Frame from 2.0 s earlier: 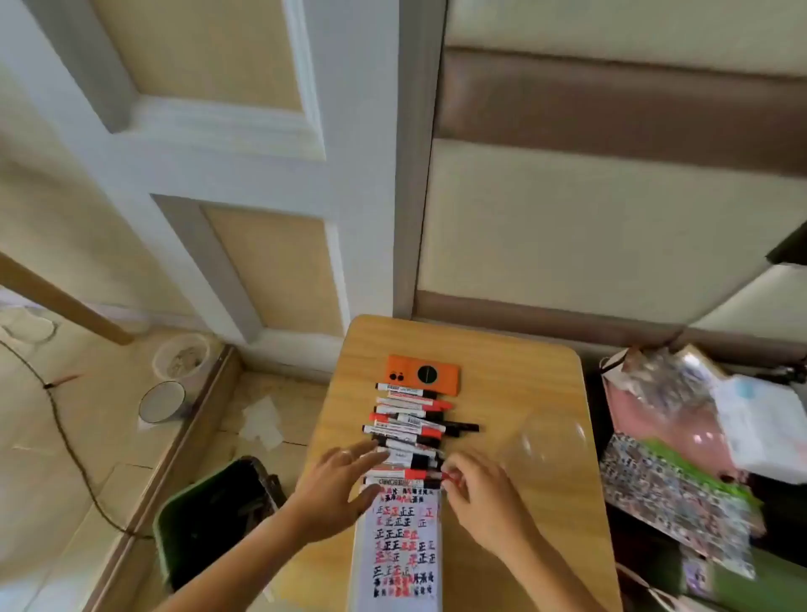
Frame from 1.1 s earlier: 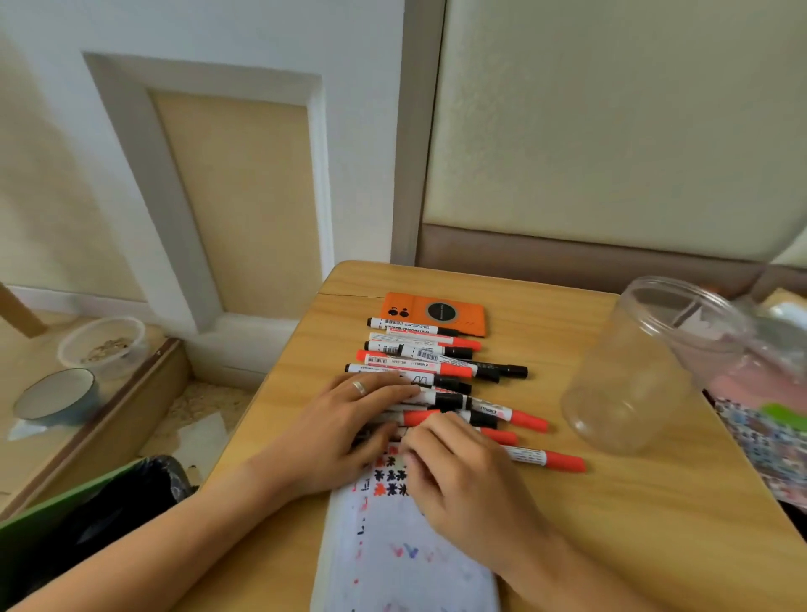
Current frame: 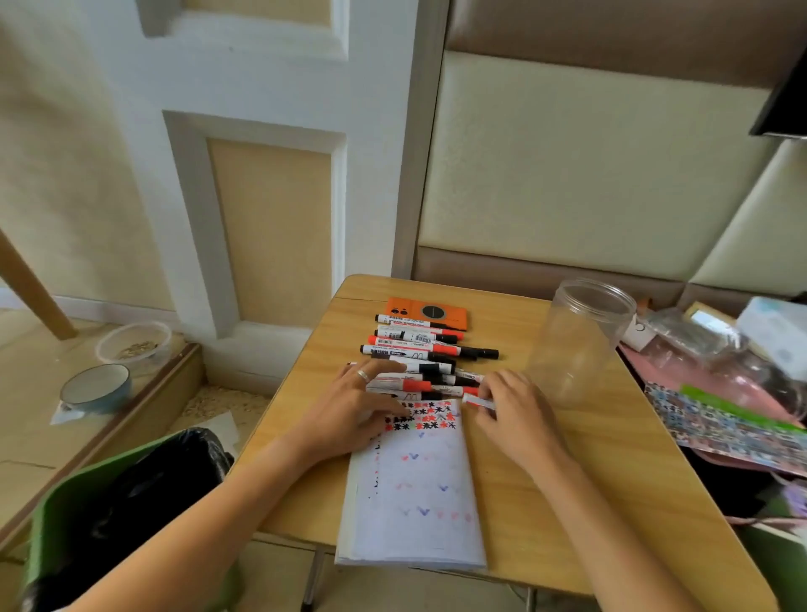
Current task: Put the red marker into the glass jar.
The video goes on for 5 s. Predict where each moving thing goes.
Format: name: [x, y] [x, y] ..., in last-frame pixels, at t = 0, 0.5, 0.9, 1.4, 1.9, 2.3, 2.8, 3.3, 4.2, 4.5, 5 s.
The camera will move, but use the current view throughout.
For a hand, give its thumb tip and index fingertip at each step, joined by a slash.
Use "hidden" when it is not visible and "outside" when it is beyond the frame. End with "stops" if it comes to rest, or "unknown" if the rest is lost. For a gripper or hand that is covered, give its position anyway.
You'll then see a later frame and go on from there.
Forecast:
red-capped white marker: [478, 400] [457, 385] [428, 391] [410, 409] [421, 410] [420, 412] [421, 410] [420, 408] [397, 406] [423, 397] [426, 397]
clear jar: [580, 343] [580, 343] [580, 343] [580, 343] [580, 343] [581, 342] [561, 356] [540, 350] stops
left hand: [387, 413]/[408, 409] [394, 418]/[406, 394] [395, 404]/[396, 400] [390, 405]/[387, 404] [398, 417]/[393, 407] [395, 418]/[392, 408] [395, 418]/[391, 410] [390, 407]/[389, 401] [383, 398]/[376, 410] [378, 415]/[380, 400] [387, 451]/[392, 405]
right hand: [484, 407]/[482, 398] [474, 368]/[485, 347] [446, 386]/[454, 375] [411, 409]/[411, 393] [526, 374]/[542, 380] [534, 376]/[617, 356] [518, 392]/[581, 369] [509, 376]/[519, 360] [381, 411]/[392, 403] [426, 400]/[414, 387] [425, 402]/[411, 368]

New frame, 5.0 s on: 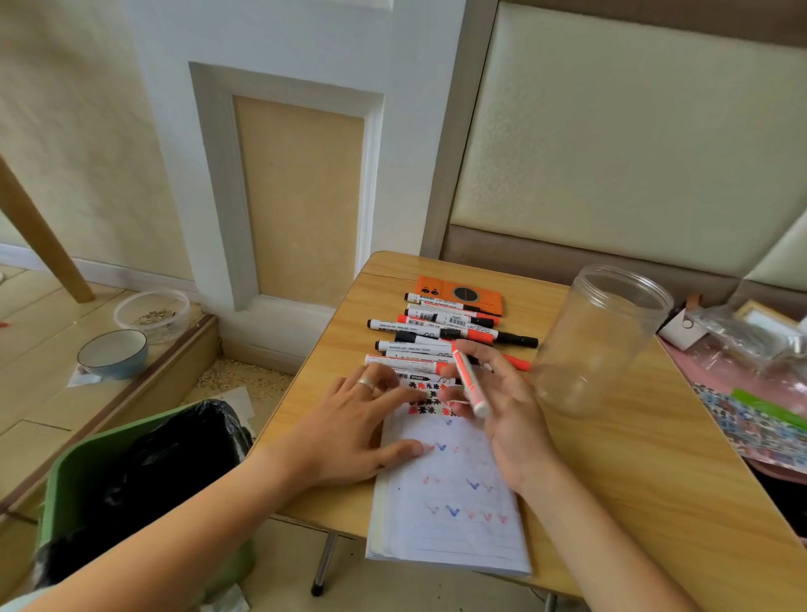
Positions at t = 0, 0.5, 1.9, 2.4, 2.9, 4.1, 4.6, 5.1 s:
red-capped white marker: [469, 382] [483, 390] [471, 397] [471, 396] [475, 398] [472, 396] [462, 396] [425, 396]
left hand: [424, 439]/[428, 389] [423, 442]/[419, 386] [419, 441]/[420, 388] [420, 441]/[418, 389] [418, 441]/[419, 389] [357, 414]/[380, 392] [400, 417]/[414, 399] [398, 404]/[401, 394]
right hand: [465, 388]/[452, 350] [435, 388]/[438, 392] [427, 398]/[442, 409] [425, 397]/[440, 410] [432, 403]/[447, 411] [423, 396]/[437, 408] [412, 405]/[422, 406] [454, 371]/[458, 374]

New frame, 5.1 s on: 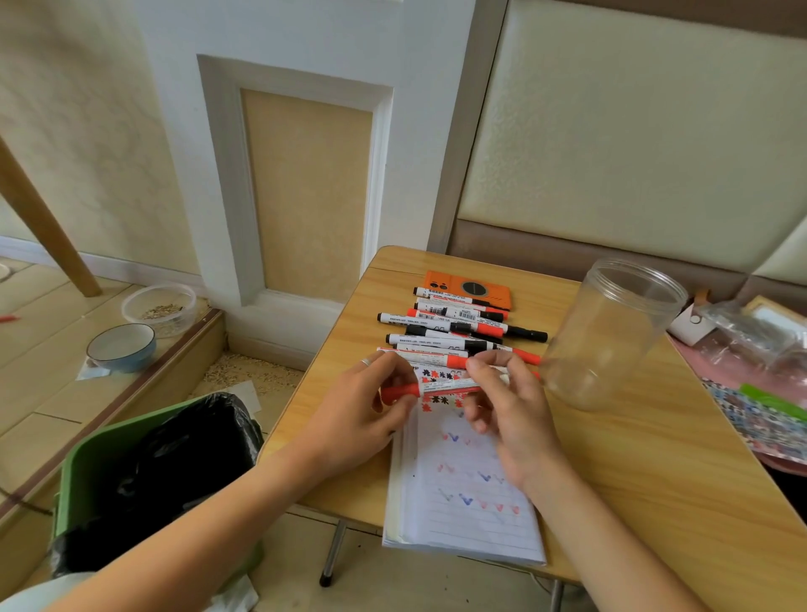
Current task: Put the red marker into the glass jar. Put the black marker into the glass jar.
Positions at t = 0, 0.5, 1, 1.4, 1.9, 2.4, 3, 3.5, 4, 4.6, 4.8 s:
red-capped white marker: [438, 389] [433, 393] [435, 394] [521, 335] [687, 235] [589, 348] stops
red-capped white marker: [426, 358] [426, 358] [426, 358] [426, 358] [426, 358] [426, 358] [419, 357] [432, 338] [461, 364] [457, 403] [445, 414]
left hand: [412, 396]/[415, 386] [437, 398]/[435, 385] [437, 395]/[432, 386] [441, 429]/[435, 388] [435, 426]/[434, 392] [433, 425]/[433, 392] [434, 427]/[433, 392] [437, 417]/[430, 412] [428, 402]/[418, 406] [428, 408]/[423, 402] [436, 417]/[432, 403]
right hand: [467, 363]/[471, 366] [444, 375]/[444, 393] [446, 381]/[445, 392] [542, 313]/[554, 301] [727, 207]/[732, 177] [634, 266]/[621, 280] [458, 356]/[455, 346] [445, 395]/[443, 390] [438, 406]/[428, 395] [468, 398]/[465, 394] [443, 420]/[433, 406]

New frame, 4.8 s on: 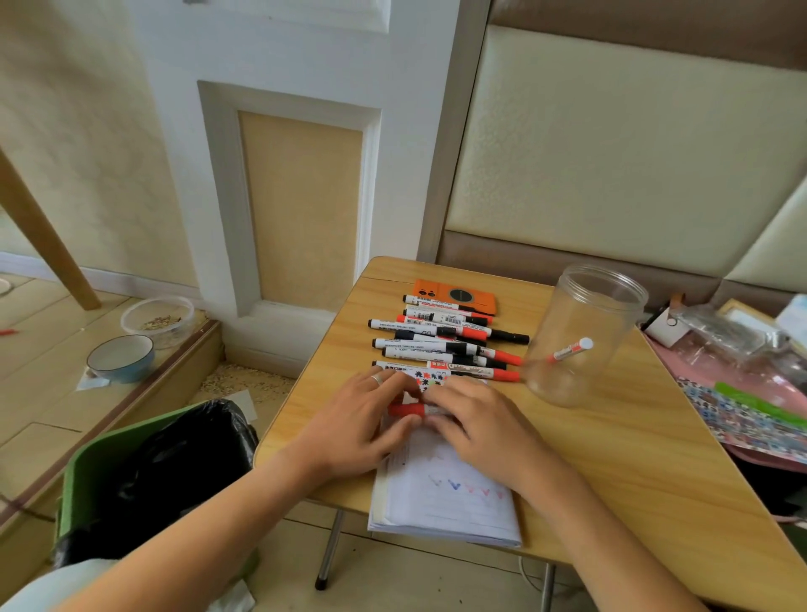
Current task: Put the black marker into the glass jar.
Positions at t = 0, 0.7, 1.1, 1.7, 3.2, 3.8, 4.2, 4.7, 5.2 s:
red-capped white marker: [429, 409] [416, 397] [457, 374] [486, 380] [476, 393] stops
left hand: [420, 412]/[417, 400] [401, 390]/[397, 399] [388, 390]/[373, 391] [410, 435]/[411, 377] stops
right hand: [426, 414]/[418, 403] [407, 400]/[412, 394] [462, 381]/[448, 348] [448, 373]/[449, 370] [435, 395]/[446, 402] [435, 393]/[449, 402] [432, 391]/[444, 401] [432, 393]/[444, 401] [437, 398]/[445, 404]

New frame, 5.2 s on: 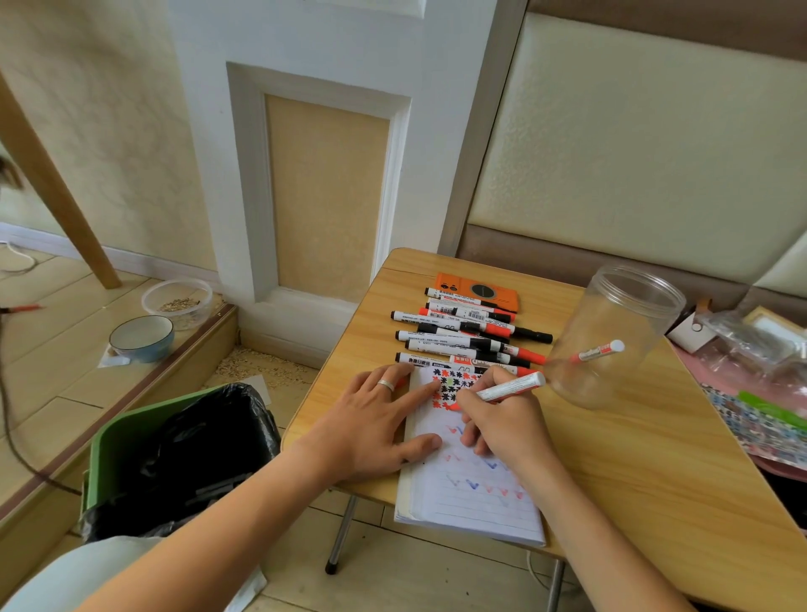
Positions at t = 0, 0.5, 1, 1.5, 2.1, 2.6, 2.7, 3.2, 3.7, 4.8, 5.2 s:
red-capped white marker: [502, 390] [499, 390] [499, 389] [489, 392] [469, 383] [458, 389] [457, 390] [492, 353] [639, 286] [586, 344] [586, 344]
black-capped white marker: [435, 362] [435, 362] [435, 362] [435, 362] [435, 362] [435, 362] [435, 362] [435, 362] [435, 362] [445, 370] [446, 332]
left hand: [439, 431]/[440, 372] [434, 420]/[435, 373] [397, 387]/[403, 375] [423, 399]/[430, 382] [438, 386]/[445, 380] [446, 392]/[445, 384] [445, 393]/[442, 385] [443, 405]/[440, 382] [447, 403]/[442, 387] [437, 406]/[424, 369] [442, 406]/[437, 391]
right hand: [462, 393]/[470, 400] [458, 392]/[469, 401] [452, 383]/[465, 389] [450, 393]/[458, 388] [485, 368]/[491, 378] [464, 385]/[470, 393] [464, 384]/[472, 396] [521, 346]/[530, 337] [666, 255]/[669, 249] [458, 364]/[454, 357] [466, 349]/[462, 340]

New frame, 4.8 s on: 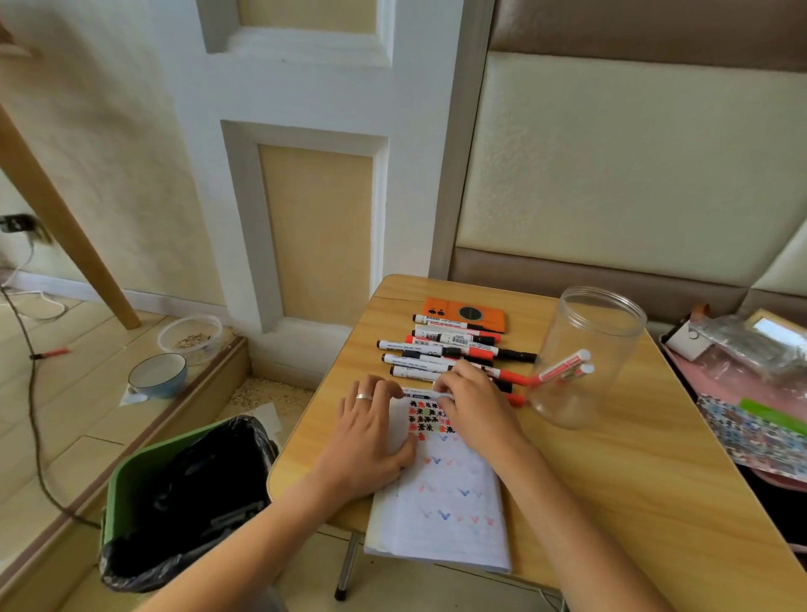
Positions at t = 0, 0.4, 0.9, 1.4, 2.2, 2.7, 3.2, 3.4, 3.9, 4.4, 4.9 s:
black-capped white marker: [431, 395] [429, 360] [447, 401] [424, 423] [425, 423] [412, 442] [458, 432] [454, 424] [444, 404] [453, 426] [496, 420]
left hand: [415, 434]/[403, 399] [419, 434]/[415, 419] [411, 414]/[406, 424] [410, 412]/[400, 433] [408, 413]/[409, 423] [409, 418]/[400, 439] [404, 417]/[398, 434] [401, 423]/[399, 437] [404, 406]/[400, 415] [407, 422]/[400, 415] [417, 442]/[424, 402]
right hand: [438, 391]/[435, 384] [443, 377]/[439, 369] [453, 384]/[459, 383] [415, 423]/[413, 410] [412, 425]/[419, 412] [405, 433]/[414, 426] [409, 424]/[424, 428] [406, 430]/[424, 432] [428, 398]/[450, 410] [451, 401]/[429, 392] [448, 402]/[447, 399]

